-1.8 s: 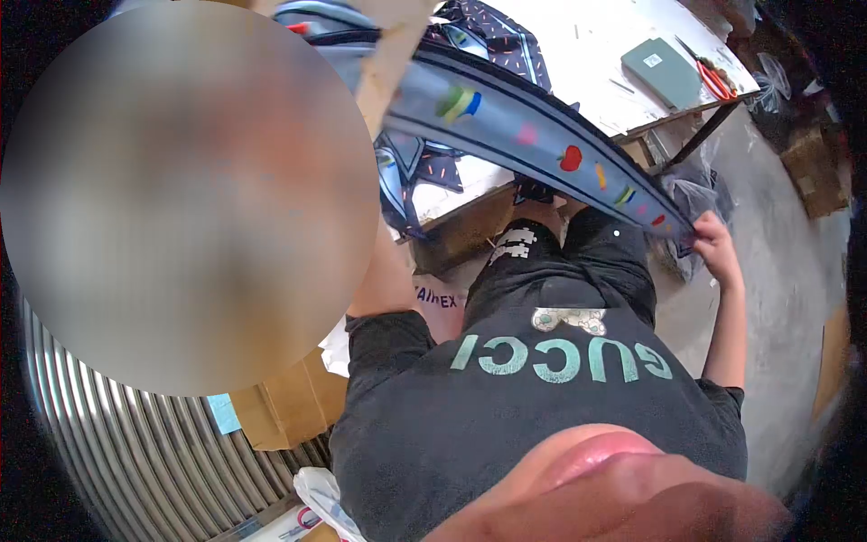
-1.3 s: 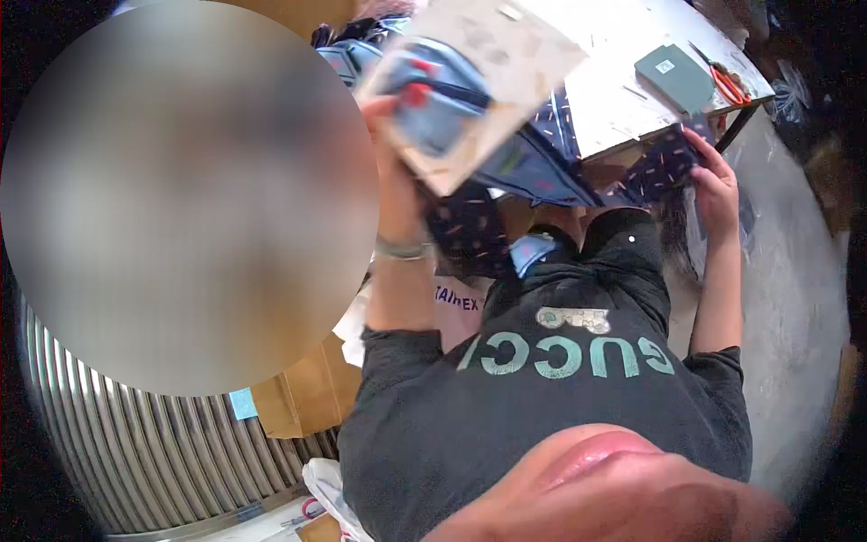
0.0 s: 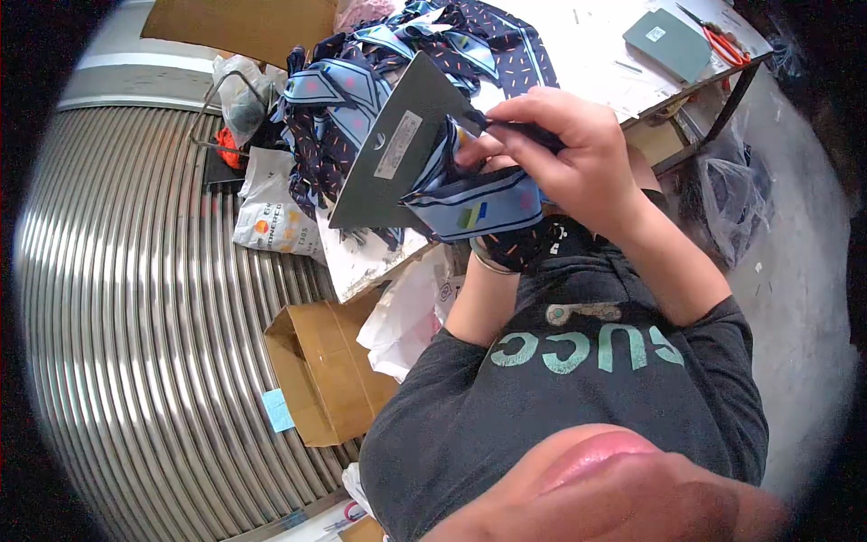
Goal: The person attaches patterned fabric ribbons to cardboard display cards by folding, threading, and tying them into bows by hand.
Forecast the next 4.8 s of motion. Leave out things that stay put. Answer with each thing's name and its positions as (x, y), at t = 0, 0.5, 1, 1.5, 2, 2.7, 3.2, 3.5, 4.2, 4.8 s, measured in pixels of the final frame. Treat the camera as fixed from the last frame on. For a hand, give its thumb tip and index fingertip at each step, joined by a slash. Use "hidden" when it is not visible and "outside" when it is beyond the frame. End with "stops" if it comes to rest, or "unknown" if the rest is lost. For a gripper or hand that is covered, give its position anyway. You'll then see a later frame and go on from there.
green and cream display card: (413, 146) (415, 159) (436, 167) (572, 165) (578, 159) (618, 182) (604, 77) (605, 102) (601, 115) (586, 150)
blue and navy patterned ribbon: (477, 196) (482, 206) (496, 212) (541, 170) (552, 164) (481, 127) (568, 159) (571, 161) (577, 142) (562, 130)
left hand: (460, 145)/(459, 150) (482, 144)/(478, 143) (484, 141)/(492, 129) (507, 169)/(513, 164) (550, 133)/(537, 121) (224, 144)/(242, 126) (426, 158)/(461, 149) (545, 120)/(566, 131) (550, 155)/(562, 146) (515, 132)/(539, 121)
right hand: (506, 136)/(503, 119) (496, 152)/(491, 134) (503, 145)/(501, 121) (591, 128)/(566, 125) (590, 141)/(573, 132) (616, 150)/(612, 141) (645, 78)/(637, 53) (649, 120)/(648, 101) (639, 140)/(634, 119) (629, 164)/(626, 140)

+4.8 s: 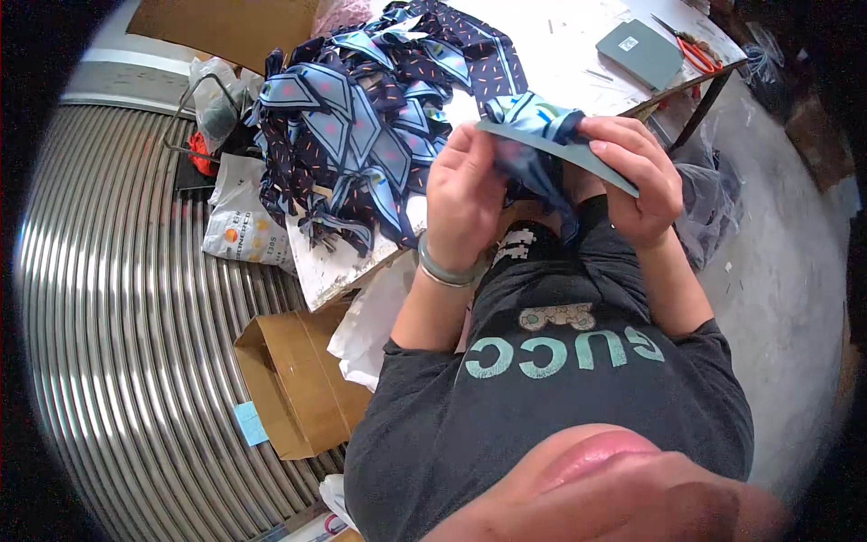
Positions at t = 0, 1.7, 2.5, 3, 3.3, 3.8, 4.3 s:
green and cream display card: (558, 152) (495, 220) (487, 173) (297, 177) (237, 179) (312, 144) (250, 163)
blue and navy patterned ribbon: (535, 133) (470, 182) (489, 195) (382, 169) (330, 162) (388, 179) (344, 163)
left hand: (489, 135)/(513, 125) (408, 172)/(429, 163) (527, 211)/(422, 118) (293, 226)/(286, 106) (214, 219)/(242, 123) (278, 178)/(327, 83) (226, 192)/(265, 112)
right hand: (599, 164)/(597, 141) (524, 248)/(521, 231) (491, 123)/(487, 126) (550, 209)/(536, 196) (657, 262)/(645, 252) (547, 219)/(531, 173) (609, 260)/(607, 248)

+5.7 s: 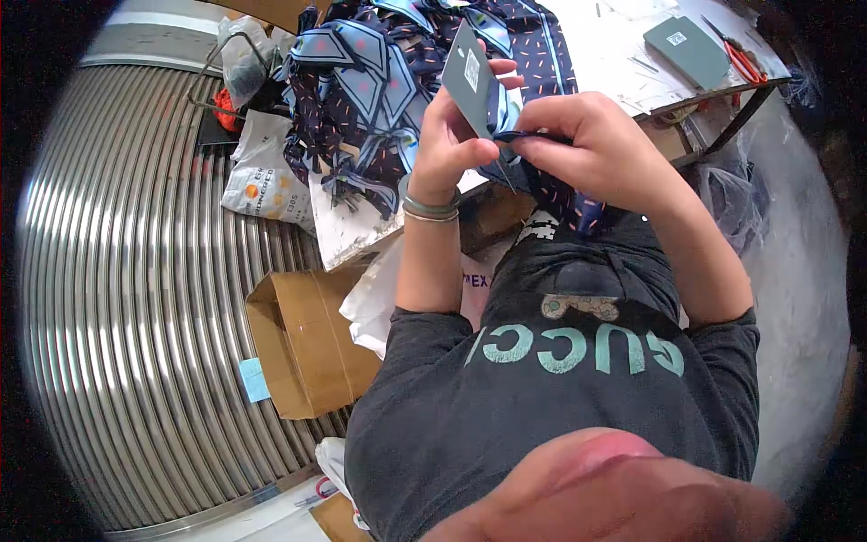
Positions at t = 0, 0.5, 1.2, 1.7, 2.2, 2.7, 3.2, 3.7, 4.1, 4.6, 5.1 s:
green and cream display card: (477, 98) (493, 95) (532, 71) (529, 68) (543, 90) (540, 114) (561, 117) (566, 132) (562, 154) (549, 130) (541, 118)
blue and navy patterned ribbon: (515, 135) (537, 148) (539, 104) (564, 139) (524, 108) (542, 130) (566, 146) (552, 147) (537, 130) (547, 153) (526, 128)
left hand: (487, 155)/(484, 48) (527, 169)/(492, 47) (562, 101)/(497, 54) (553, 96)/(544, 82) (415, 70)/(428, 67) (549, 131)/(518, 103) (572, 136)/(557, 116) (509, 133)/(494, 115) (381, 68)/(376, 69) (551, 163)/(544, 133) (511, 125)/(517, 124)
right hand: (524, 148)/(527, 144) (529, 143)/(538, 138) (578, 88)/(564, 91) (573, 88)/(569, 87) (592, 100)/(584, 101) (575, 117)/(575, 121) (581, 115)/(584, 121) (596, 119)/(593, 128) (586, 139)/(588, 145) (570, 120)/(574, 127) (571, 118)/(571, 131)

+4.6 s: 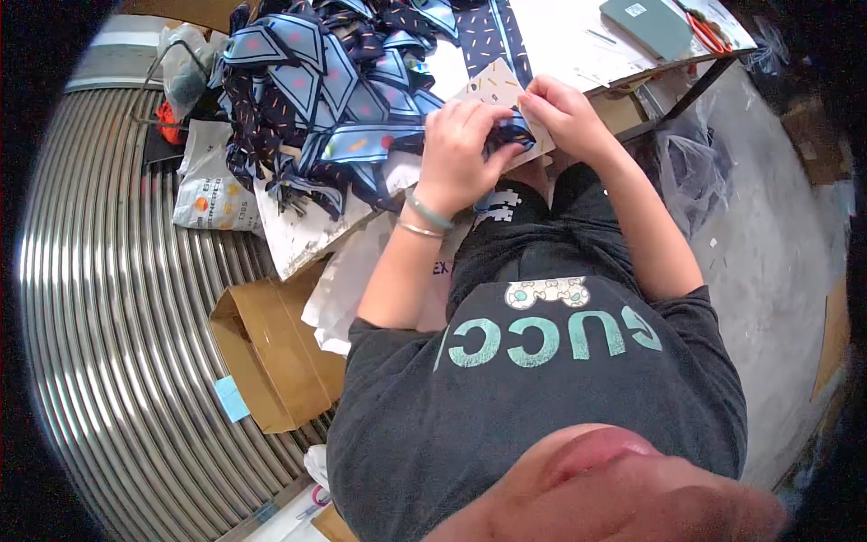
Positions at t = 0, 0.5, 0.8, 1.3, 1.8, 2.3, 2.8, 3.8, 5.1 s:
green and cream display card: (501, 111) (492, 99) (465, 96) (477, 98) (497, 84) (492, 83) (486, 87) (491, 103) (499, 134)
blue and navy patterned ribbon: (501, 135) (476, 111) (450, 104) (459, 101) (472, 94) (480, 100) (475, 101) (473, 106) (469, 136)
left hand: (506, 146)/(497, 115) (460, 109)/(466, 108) (408, 99)/(395, 97) (427, 91)/(410, 86) (434, 88)/(433, 103) (476, 109)/(473, 100) (455, 96)/(453, 99) (460, 108)/(461, 114) (432, 105)/(432, 98)
right hand: (524, 99)/(528, 105) (526, 96)/(525, 110) (498, 100)/(491, 91) (491, 101)/(496, 101) (504, 106)/(509, 107) (501, 99)/(504, 100) (499, 80)/(497, 84) (493, 93)/(492, 97) (561, 78)/(549, 60)

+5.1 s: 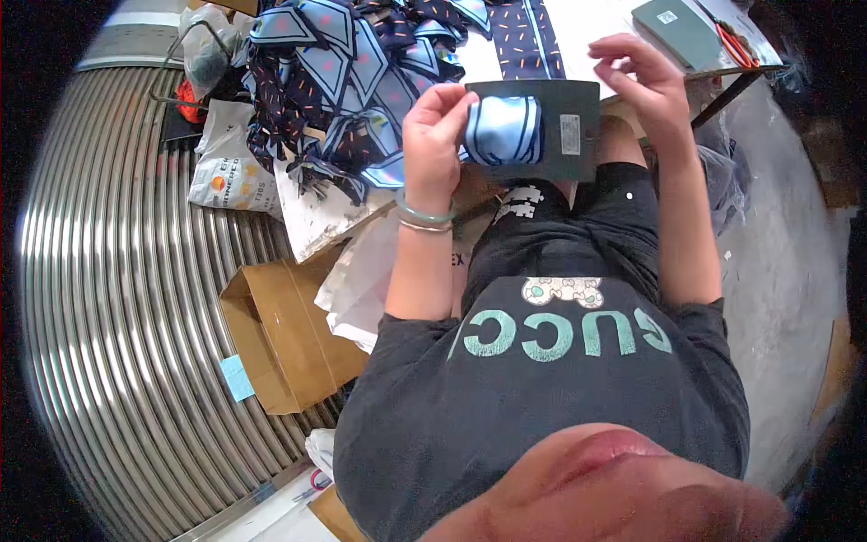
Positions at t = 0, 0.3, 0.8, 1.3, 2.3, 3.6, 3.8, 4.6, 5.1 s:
green and cream display card: (531, 130) (551, 139) (548, 143) (549, 138) (514, 163) (587, 119) (608, 125) hidden hidden
blue and navy patterned ribbon: (501, 130) (513, 132) (523, 139) (522, 139) (504, 169) (542, 145) (563, 159) (529, 50) (554, 46)
left hand: (466, 96)/(466, 89) (470, 92)/(485, 86) (480, 92)/(479, 90) (473, 95)/(473, 95) (485, 126)/(486, 107) (434, 141)/(429, 106) (494, 129)/(501, 85) outside unknown
right hand: (596, 79)/(585, 60) (562, 112)/(546, 92) (565, 114)/(551, 97) (577, 119)/(565, 94) (553, 127)/(534, 122) (625, 95)/(629, 109) (639, 110)/(650, 110) (568, 60)/(545, 26) unknown

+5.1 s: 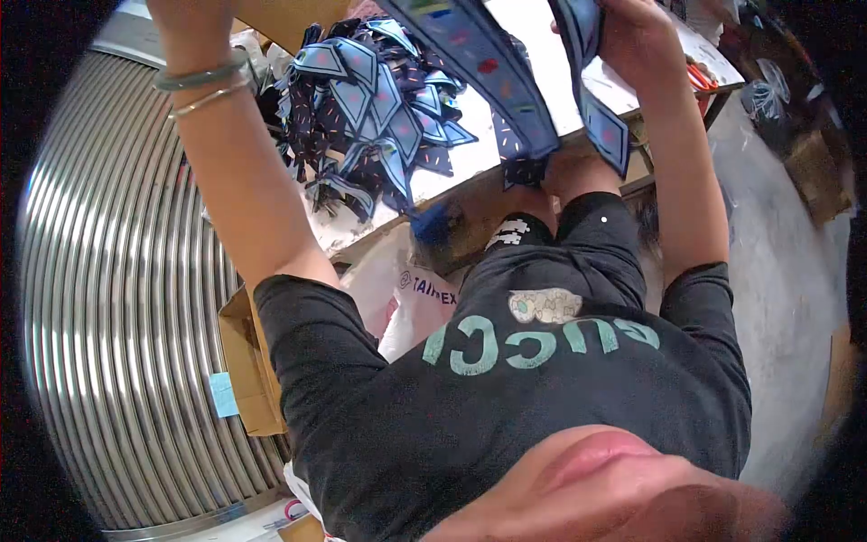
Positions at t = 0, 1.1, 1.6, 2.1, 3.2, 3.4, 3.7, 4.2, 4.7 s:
green and cream display card: hidden outside (471, 81) (472, 71) (463, 13) (443, 1) (419, 21) (455, 125) (466, 120)
blue and navy patterned ribbon: (494, 61) (459, 86) (515, 153) (507, 142) (480, 43) (463, 63) (474, 95) (483, 164) (481, 166)
right hand: outside (517, 159)/(490, 154) (568, 162)/(547, 168) (553, 164)/(537, 156) (535, 77)/(523, 66) (500, 100)/(489, 79) (480, 133)/(484, 122) (484, 130)/(471, 133) (478, 137)/(466, 145)

